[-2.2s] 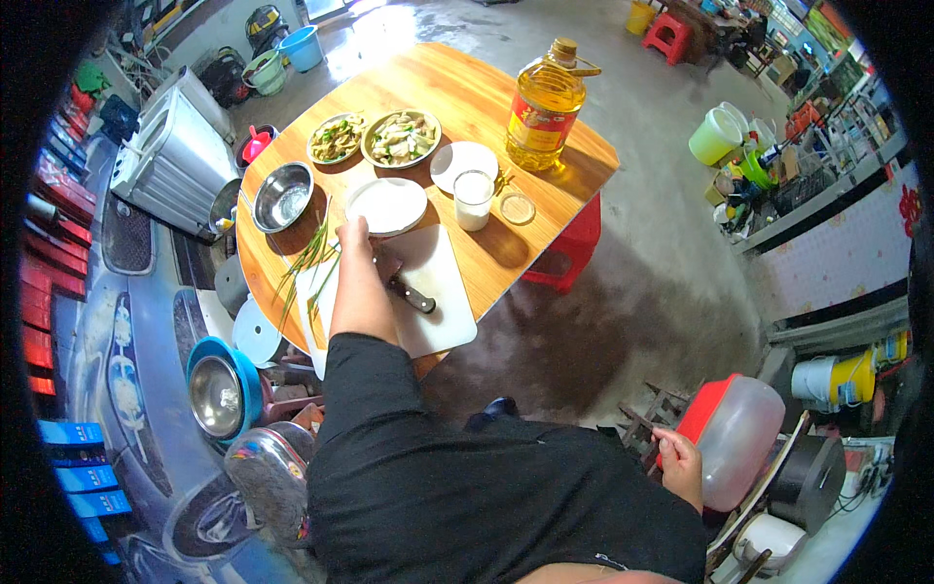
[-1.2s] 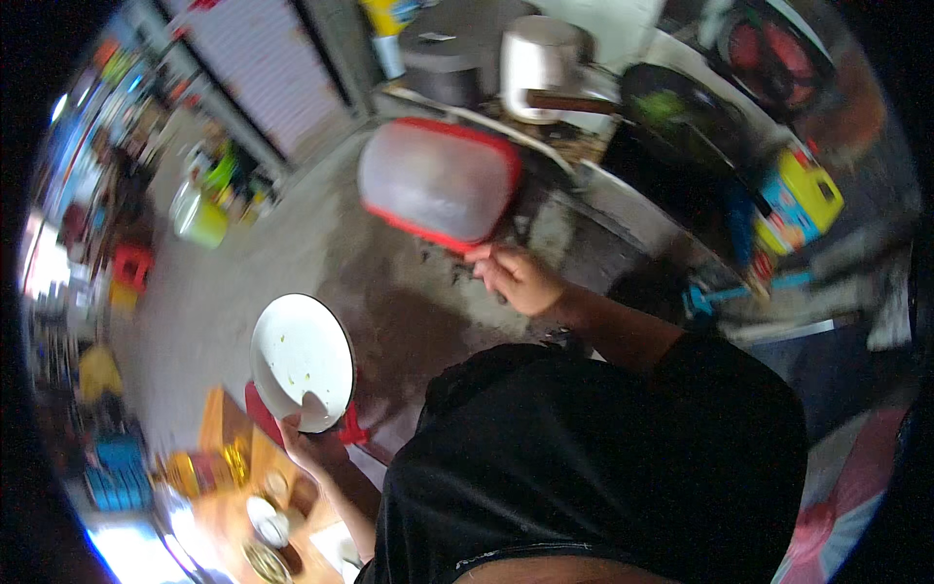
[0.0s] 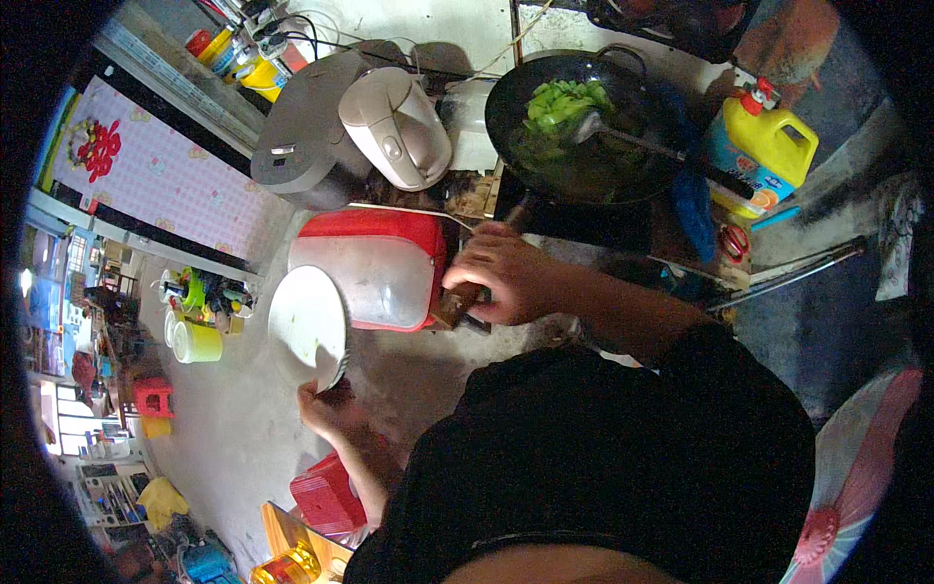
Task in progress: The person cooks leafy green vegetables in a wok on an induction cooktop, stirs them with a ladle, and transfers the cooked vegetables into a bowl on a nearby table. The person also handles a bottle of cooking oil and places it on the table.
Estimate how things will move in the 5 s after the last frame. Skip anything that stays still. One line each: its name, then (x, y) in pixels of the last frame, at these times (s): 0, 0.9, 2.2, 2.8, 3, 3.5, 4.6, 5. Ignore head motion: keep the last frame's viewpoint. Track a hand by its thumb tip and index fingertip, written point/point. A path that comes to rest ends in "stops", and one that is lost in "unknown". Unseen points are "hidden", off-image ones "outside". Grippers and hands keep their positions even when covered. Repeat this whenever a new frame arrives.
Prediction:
white enamel bowl: (308, 327) (398, 232) (437, 205) (445, 186) (443, 170) (488, 121) (474, 95) (450, 97)
metal spatula with black handle: (660, 149) (643, 111) (706, 78) (647, 160) (645, 168) (694, 104) (713, 119) (641, 173)
sliced green vegetables: (562, 115) (576, 132) (572, 156) (554, 155) (551, 150) (578, 91) (476, 96) (450, 100)
left hand: (312, 383)/(317, 372) (370, 279)/(365, 259) (401, 240)/(397, 220) (405, 219)/(402, 200) (400, 200)/(397, 180) (455, 120)/(449, 115) (412, 101)/(435, 102) (389, 113)/(405, 104)
right hand: (479, 307)/(453, 286) (684, 124)/(685, 105) (728, 66)/(726, 54) (692, 152)/(679, 149) (690, 165)/(678, 161) (758, 108)/(740, 99) (743, 91)/(736, 90) (696, 176)/(686, 172)

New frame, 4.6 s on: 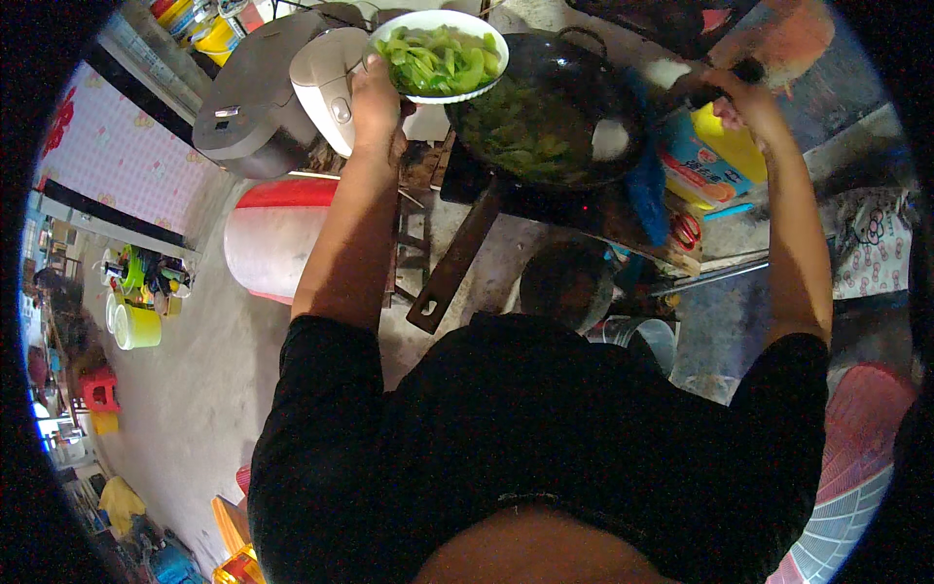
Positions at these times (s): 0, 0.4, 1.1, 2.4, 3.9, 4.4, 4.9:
white enamel bowl: (436, 57) (412, 57) (504, 96) (486, 115) (487, 121) (477, 123) (456, 125)
metal spatula with black handle: (676, 105) (597, 150) (655, 76) (632, 71) (622, 120) (607, 145) (631, 112)
sliced green vegetables: (436, 61) (410, 63) (506, 90) (476, 114) (475, 124) (467, 128) (449, 131)
left hand: (373, 58)/(396, 62) (349, 68)/(365, 61) (445, 80)/(460, 87) (422, 88)/(445, 93) (422, 96)/(447, 98) (412, 100)/(436, 101) (387, 110)/(410, 108)
right hand: (711, 82)/(704, 81) (653, 156)/(642, 152) (728, 87)/(712, 78) (697, 90)/(682, 81) (665, 204)/(664, 187) (658, 224)/(651, 205) (677, 186)/(673, 163)

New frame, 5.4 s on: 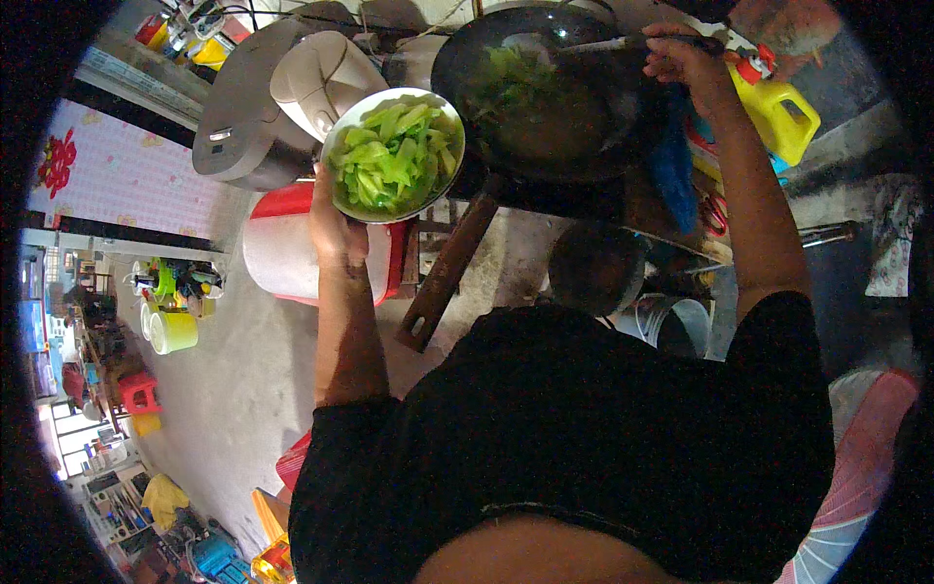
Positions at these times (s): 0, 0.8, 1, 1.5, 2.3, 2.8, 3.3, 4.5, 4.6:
white enamel bowl: (393, 155) (388, 138) (389, 135) (392, 131) (512, 80) (510, 71) (432, 105) (423, 96) (453, 84)
metal spatula with black handle: (622, 44) (689, 80) (616, 108) (605, 103) (690, 43) (675, 104) (725, 69) (666, 43) (676, 28)
sliced green vegetables: (393, 153) (389, 139) (391, 135) (393, 131) (513, 75) (510, 71) (432, 108) (423, 96) (454, 83)
left hand: (318, 168)/(343, 147) (315, 158)/(337, 135) (314, 156)/(338, 133) (320, 149)/(342, 126) (441, 63)/(463, 65) (434, 64)/(457, 61) (350, 117)/(376, 100) (344, 104)/(367, 91) (377, 79)/(402, 72)
right hand: (661, 39)/(652, 30) (737, 58)/(724, 53) (681, 97)/(667, 93) (666, 104)/(650, 99) (779, 85)/(758, 63) (726, 234)/(731, 216) (798, 94)/(789, 77) (741, 50)/(725, 45) (764, 40)/(745, 35)

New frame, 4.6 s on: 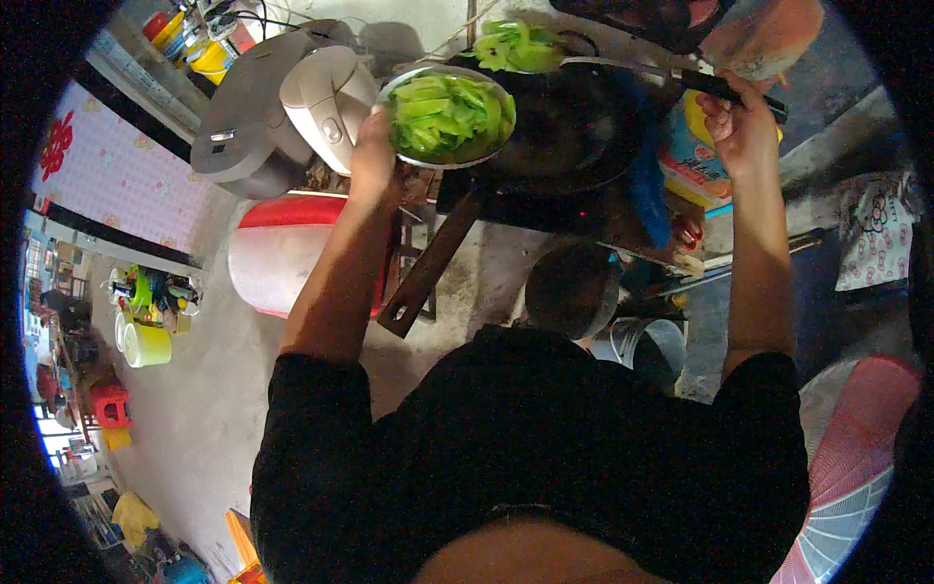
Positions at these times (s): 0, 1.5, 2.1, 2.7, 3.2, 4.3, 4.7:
white enamel bowl: (445, 117) (481, 101) (428, 112) (246, 351) (267, 564) outside outside
metal spatula with black handle: (649, 69) (722, 59) (610, 73) (479, 64) (204, 285) outside outside
sliced green vegetables: (447, 117) (481, 100) (427, 109) (246, 350) (266, 564) outside outside
left hand: (377, 108)/(400, 103) (406, 90)/(435, 88) (345, 111)/(376, 101) (205, 415)/(225, 396) outside/(268, 582) outside outside
right hand: (728, 75)/(712, 72) (790, 158)/(793, 130) (693, 159)/(697, 137) (682, 162)/(659, 129) (329, 264)/(286, 275) outside outside

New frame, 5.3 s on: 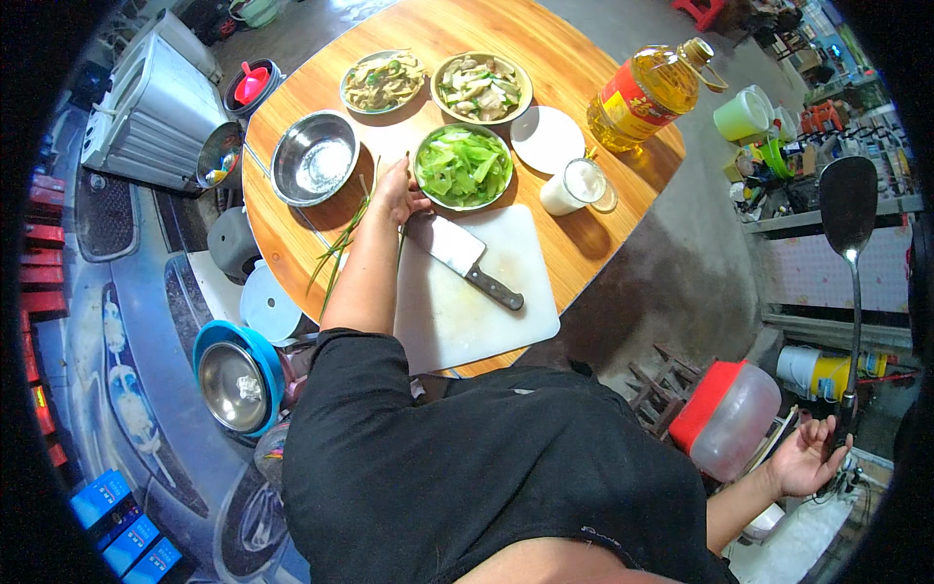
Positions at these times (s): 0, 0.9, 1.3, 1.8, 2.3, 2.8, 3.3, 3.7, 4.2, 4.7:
black wok with wooden handle: (688, 577) (688, 577) (688, 577) (688, 577) (692, 571) (697, 558) (693, 488) (668, 413) (642, 339) (606, 294)
metal spatula with black handle: (857, 321) (837, 377) (812, 462) outside outside outside (706, 561) (735, 468) (715, 360) (695, 299)
left hand: (407, 157)/(422, 167) (450, 72)/(437, 75) (619, 37)/(606, 5) (790, 483)/(799, 480) (694, 552)/(699, 545) (678, 542)/(684, 534) (611, 505)/(622, 486) (528, 474)/(530, 450) (498, 452)/(502, 417) (427, 389)/(431, 369)
right hand: (841, 457)/(848, 434) (819, 488)/(832, 461) (774, 545)/(784, 532) outside outside outside outside/(717, 583) (770, 502)/(770, 489) (775, 369)/(767, 356) (768, 300)/(763, 291)

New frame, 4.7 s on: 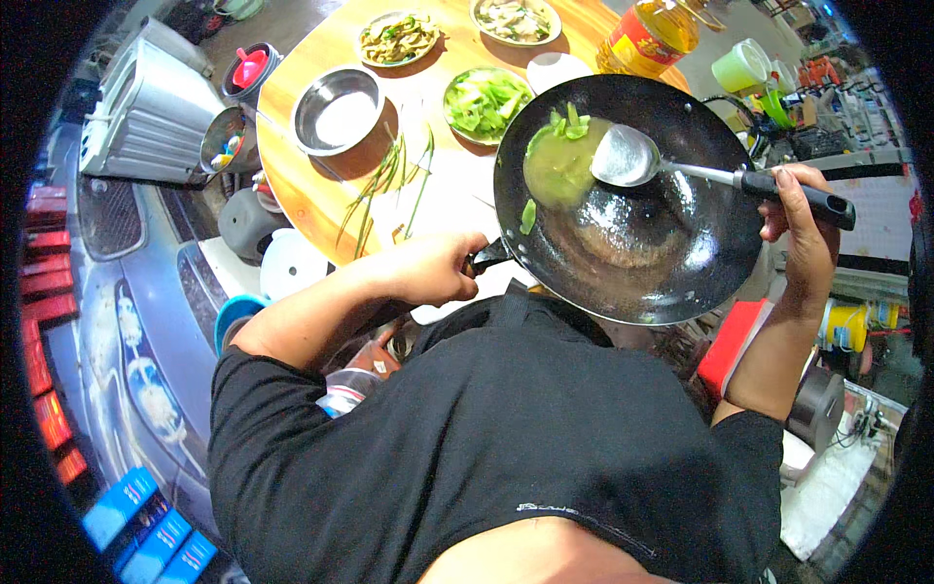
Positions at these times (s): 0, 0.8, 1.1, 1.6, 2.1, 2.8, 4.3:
black wok with wooden handle: (630, 199) (563, 163) (551, 145) (550, 130) (558, 126) (561, 129) (565, 135)
metal spatula with black handle: (715, 175) (598, 104) (572, 79) (545, 44) (549, 25) (542, 40) (582, 108)
left hand: (472, 290)/(474, 272) (404, 226)/(417, 214) (401, 216)/(413, 203) (409, 206)/(417, 194) (412, 204)/(420, 192) (416, 204)/(425, 192) (419, 207)/(427, 201)
right hand: (778, 167)/(772, 165) (664, 70)/(671, 80) (623, 30)/(637, 45) outside/(598, 4) outside outside/(589, 3) (630, 21)/(653, 47)

